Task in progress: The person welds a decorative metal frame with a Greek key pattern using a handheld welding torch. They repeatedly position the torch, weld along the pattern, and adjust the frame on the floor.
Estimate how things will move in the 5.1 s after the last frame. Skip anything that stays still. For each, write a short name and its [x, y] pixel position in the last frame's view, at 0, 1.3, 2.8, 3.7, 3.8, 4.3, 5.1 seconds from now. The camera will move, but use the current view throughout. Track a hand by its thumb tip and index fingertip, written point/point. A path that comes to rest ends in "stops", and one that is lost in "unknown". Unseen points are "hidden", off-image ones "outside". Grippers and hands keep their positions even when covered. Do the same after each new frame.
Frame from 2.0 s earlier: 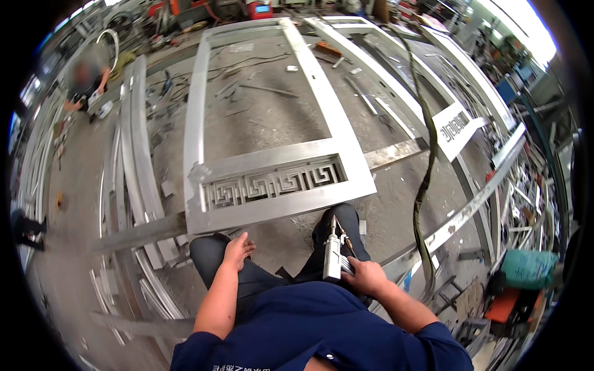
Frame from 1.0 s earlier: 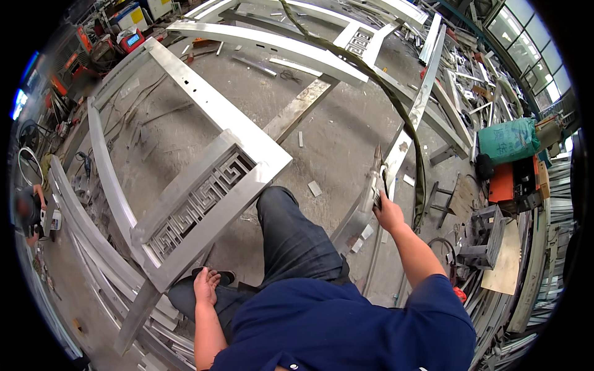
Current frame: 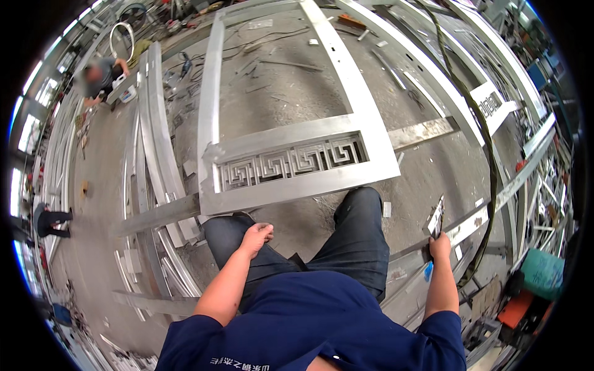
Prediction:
left hand: [270, 225]/[272, 226] [271, 244]/[265, 233] [251, 198]/[246, 182] [294, 187]/[288, 172] [294, 187]/[289, 173] [292, 216]/[286, 200] [190, 295]/[187, 299]
right hand: [431, 238]/[440, 235] [351, 177]/[334, 177] [362, 183]/[332, 187] [362, 185]/[332, 186] [363, 186]/[333, 186] [366, 183]/[337, 185] [350, 166]/[335, 173]

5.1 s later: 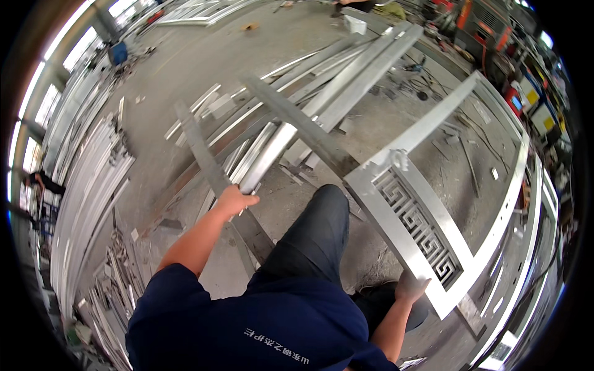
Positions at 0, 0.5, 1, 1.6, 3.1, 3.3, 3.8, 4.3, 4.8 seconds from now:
short square metal tube: [265, 161] [217, 173] [223, 176] [237, 127] [438, 300] [430, 281] [418, 221] [317, 208] [249, 339]
left hand: [254, 200]/[244, 196] [230, 199]/[217, 202] [228, 197]/[217, 200] [235, 157]/[225, 151] [413, 319]/[403, 300] [395, 307]/[391, 288] [375, 239]/[366, 239] [299, 265]/[282, 252] [267, 351]/[261, 357]
right hand: [431, 277]/[419, 267] [417, 283]/[404, 279] [413, 291]/[403, 286] [391, 300]/[397, 298] [419, 356]/[410, 356] [440, 344]/[429, 339] [452, 293]/[445, 284] [452, 222]/[440, 222] [434, 225]/[439, 227]

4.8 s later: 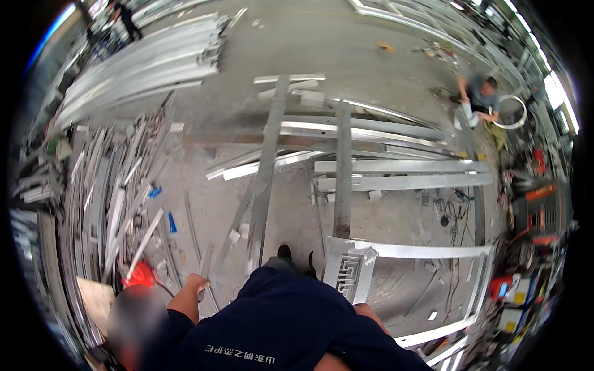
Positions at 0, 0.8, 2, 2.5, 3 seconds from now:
short square metal tube: [204, 269] [201, 259] [137, 205] [126, 219] [111, 179]
left hand: [209, 283]/[201, 283] [214, 273]/[203, 277] [141, 214]/[143, 219] [129, 216]/[130, 220] [113, 184]/[113, 187]
right hand: [348, 305]/[350, 308] [345, 187]/[347, 192] [265, 156]/[270, 159] [218, 163]/[226, 165] [213, 143]/[218, 145]

